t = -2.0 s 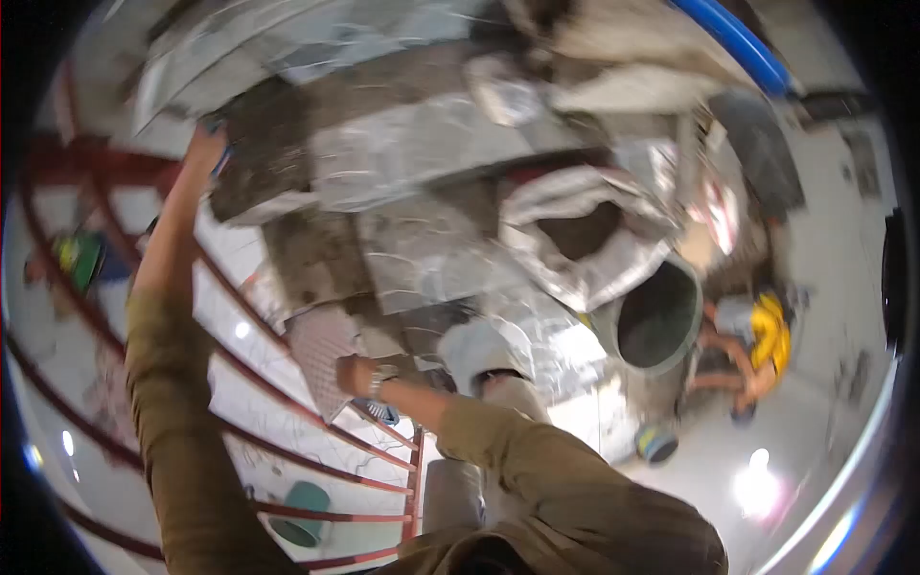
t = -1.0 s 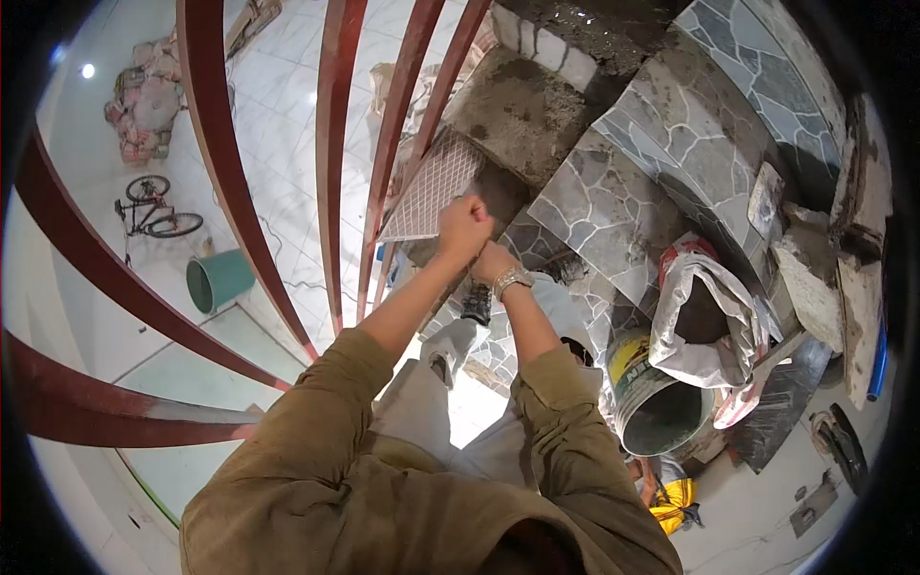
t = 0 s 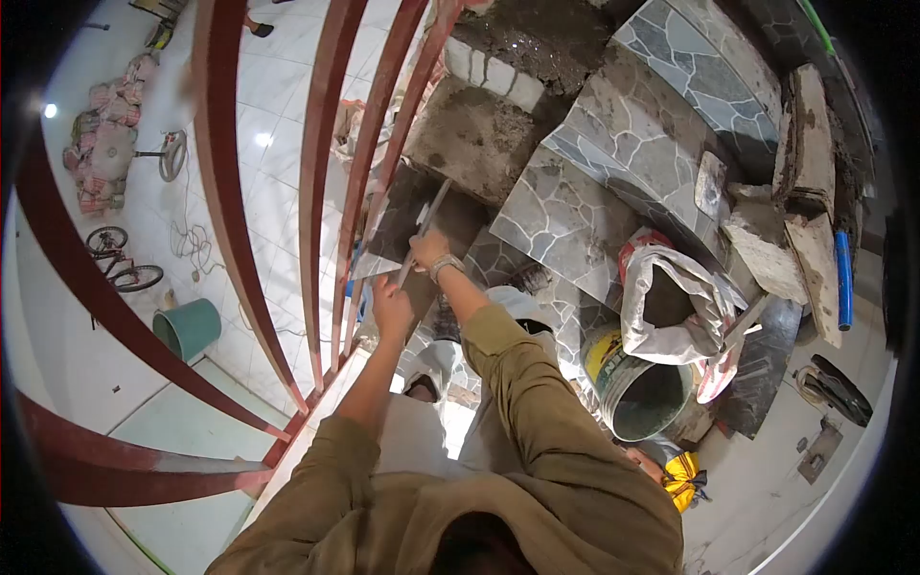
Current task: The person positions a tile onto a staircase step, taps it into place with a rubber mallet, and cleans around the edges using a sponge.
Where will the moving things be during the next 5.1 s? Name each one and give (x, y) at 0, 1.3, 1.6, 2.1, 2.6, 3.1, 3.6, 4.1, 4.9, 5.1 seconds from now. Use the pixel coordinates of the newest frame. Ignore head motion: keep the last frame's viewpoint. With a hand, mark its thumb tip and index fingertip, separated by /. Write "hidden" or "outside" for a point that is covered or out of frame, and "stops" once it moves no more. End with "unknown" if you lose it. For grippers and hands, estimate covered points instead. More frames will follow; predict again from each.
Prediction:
notched grey stone-pattern tile: (428, 224) (622, 128) (599, 66) (573, 34) (567, 26) (558, 27) (553, 20) (543, 20) (539, 37) (533, 41)
left hand: (400, 289)/(387, 276) (505, 164)/(511, 149) (503, 95)/(504, 82) (498, 65)/(485, 57) (494, 54)/(482, 47) (485, 58)/(471, 50) (486, 56)/(476, 48) (490, 49)/(475, 41) (488, 64)/(473, 51) (486, 63)/(473, 54)
right hand: (411, 238)/(422, 242) (668, 187)/(657, 209) (650, 104)/(643, 111) (632, 55)/(623, 55) (620, 44)/(612, 46) (609, 40)/(602, 42) (608, 31)/(602, 34) (601, 38)/(592, 39) (591, 53)/(600, 60) (588, 57)/(597, 62)

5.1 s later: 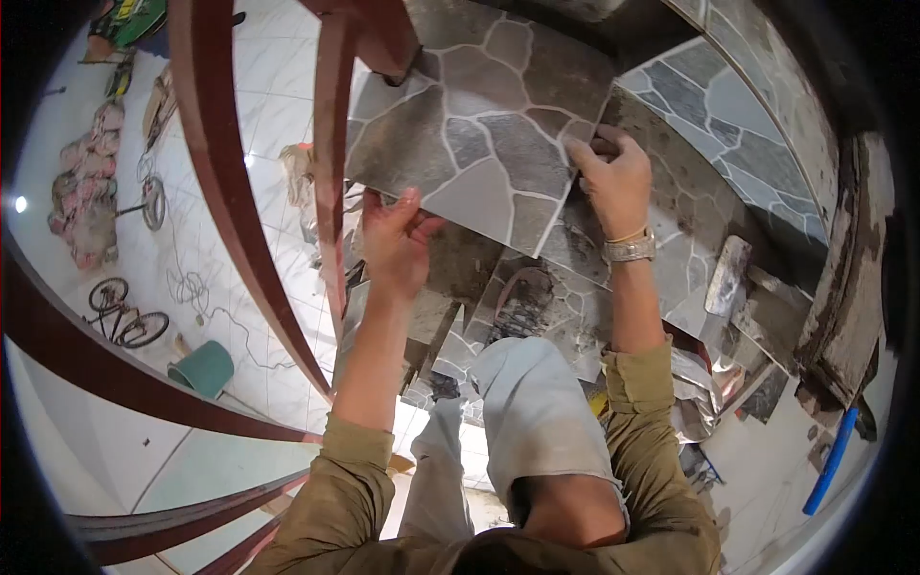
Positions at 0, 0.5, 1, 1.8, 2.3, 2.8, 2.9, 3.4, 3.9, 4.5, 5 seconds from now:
notched grey stone-pattern tile: (482, 126) (479, 134) (489, 138) (518, 133) (502, 122) (503, 115) (497, 116) (499, 116) (501, 117) (482, 133) (485, 127)
green rubber mallet: hidden hidden hidden hidden hidden hidden hidden hidden hidden (540, 77) (512, 73)
left hand: (411, 192)/(393, 167) (411, 189)/(401, 175) (413, 189)/(404, 179) (504, 112)/(517, 51) (470, 125)/(507, 57) (476, 131)/(510, 57) (468, 127)/(505, 57) unknown
right hand: (574, 142)/(589, 138) (579, 145)/(592, 137) (580, 145)/(590, 132) (582, 168)/(588, 155) (702, 494)/(705, 464) unknown

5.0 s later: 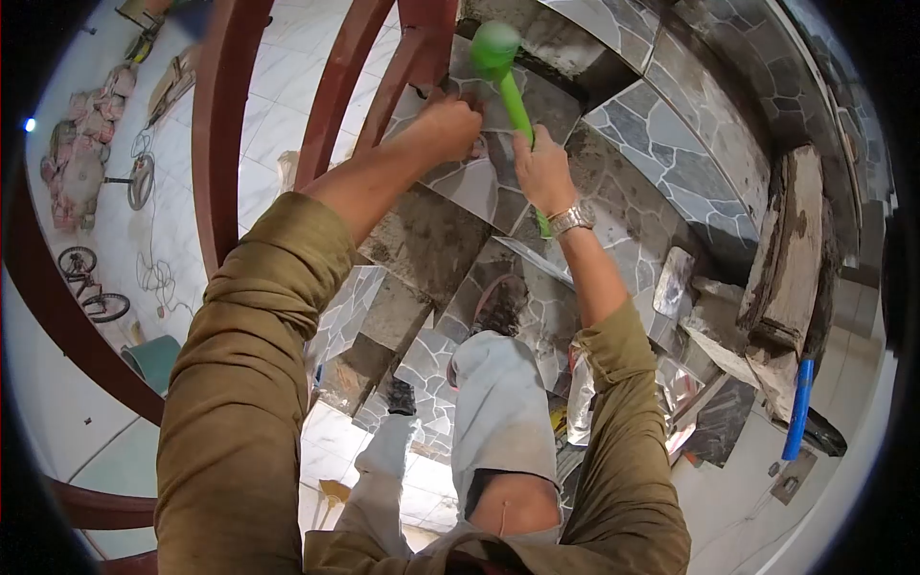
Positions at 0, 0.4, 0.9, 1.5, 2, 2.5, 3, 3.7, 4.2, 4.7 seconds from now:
notched grey stone-pattern tile: (486, 137) (489, 142) (487, 141) (493, 137) (489, 130) (489, 133) (493, 137) (495, 138) (500, 143) (506, 140)
green rubber mallet: (512, 101) (519, 95) (525, 109) (521, 96) (509, 97) (506, 100) (524, 100) (639, 251) (637, 274) (637, 274)
left hand: (472, 153)/(468, 119) (472, 150)/(471, 113) (496, 156)/(468, 99) (497, 158)/(468, 104) (495, 163)/(467, 111) (495, 155)/(467, 105) (495, 160)/(470, 102) (499, 156)/(477, 102) (503, 158)/(486, 117) (500, 157)/(488, 97)
right hand: (517, 132)/(527, 137) (521, 130)/(530, 136) (534, 149)/(534, 147) (530, 138)/(534, 143) (520, 135)/(525, 136) (513, 134)/(521, 138) (533, 142)/(536, 148) (625, 303)/(635, 297) (696, 376)/(708, 358) (808, 391)/(797, 409)

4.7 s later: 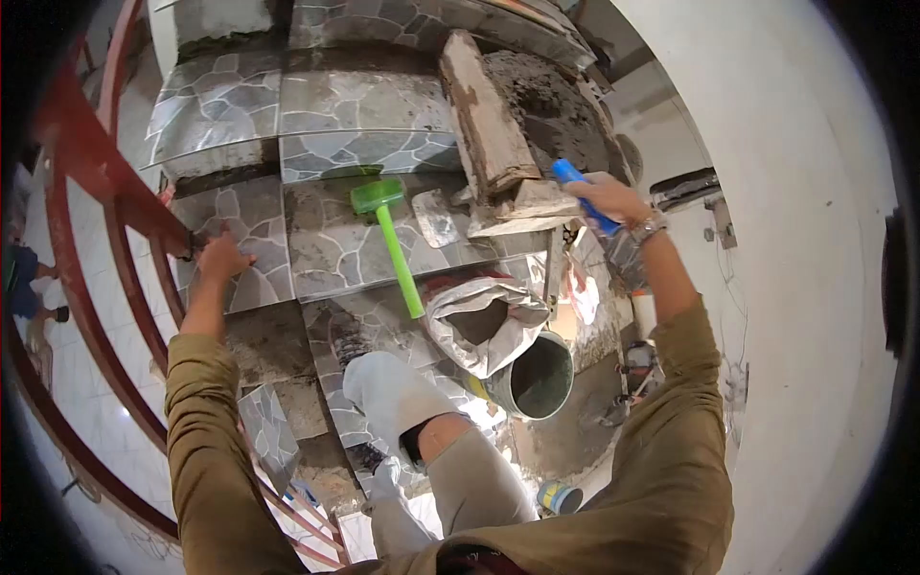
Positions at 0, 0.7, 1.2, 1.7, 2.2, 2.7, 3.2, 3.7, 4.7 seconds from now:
blue-handled trowel: (575, 184) (335, 244) (196, 206) (229, 192) (260, 192) (197, 212) (252, 189) (294, 229) (579, 210)
left hand: (251, 258)/(220, 228) (250, 259)/(217, 227) (252, 258)/(223, 233) (252, 259)/(226, 246) (250, 260)/(224, 241) (252, 257)/(227, 247) (250, 259)/(217, 231) (252, 261)/(221, 237) (252, 257)/(223, 220)
right hand: (568, 186)/(582, 204) (344, 265)/(350, 238) (196, 216)/(207, 209) (212, 200)/(225, 194) (261, 202)/(277, 199) (202, 234)/(209, 218) (257, 224)/(261, 212) (317, 260)/(310, 222) (414, 266)/(422, 248)

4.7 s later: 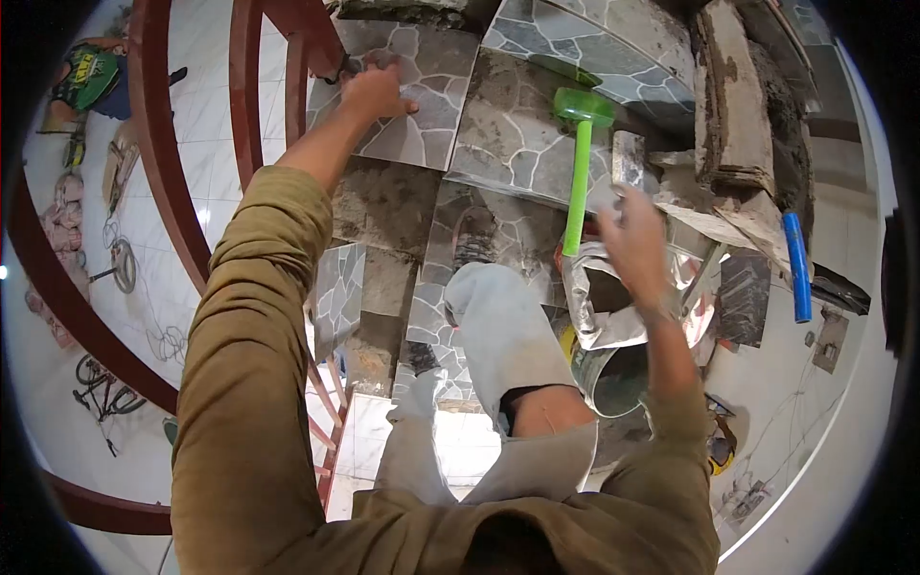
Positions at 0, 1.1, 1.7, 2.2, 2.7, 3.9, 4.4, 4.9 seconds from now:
green rubber mallet: (581, 155) (428, 61) (428, 65) (397, 56) (404, 51) (433, 58) (429, 50) (411, 52)
left hand: (414, 106)/(392, 54) (415, 108)/(378, 84) (408, 109)/(370, 79) (409, 109)/(379, 92) stops
right hand: (616, 207)/(630, 192) (438, 95)/(450, 102) (440, 90)/(454, 97) (415, 80)/(430, 89) (419, 81)/(434, 90) (448, 95)/(458, 104) (440, 90)/(454, 98) (430, 84)/(442, 92)

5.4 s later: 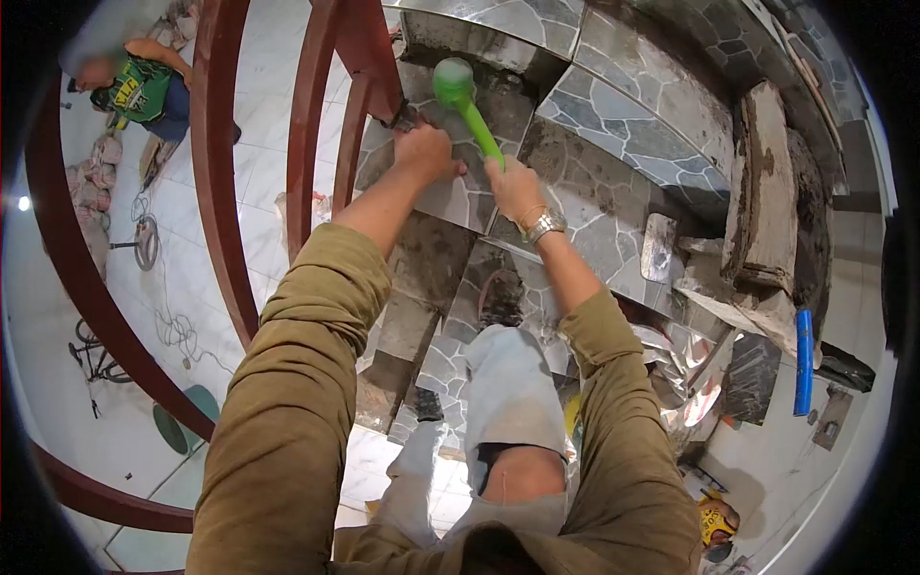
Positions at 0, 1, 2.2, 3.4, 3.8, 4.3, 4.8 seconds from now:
green rubber mallet: (476, 124) (455, 106) (512, 154) (509, 141) (513, 124) (511, 123) (511, 142)
right hand: (485, 163)/(496, 166) (473, 142)/(481, 147) (525, 189)/(529, 197) (516, 176)/(521, 189) (514, 179)/(517, 192) (516, 175)/(518, 191) (520, 187)/(522, 200)

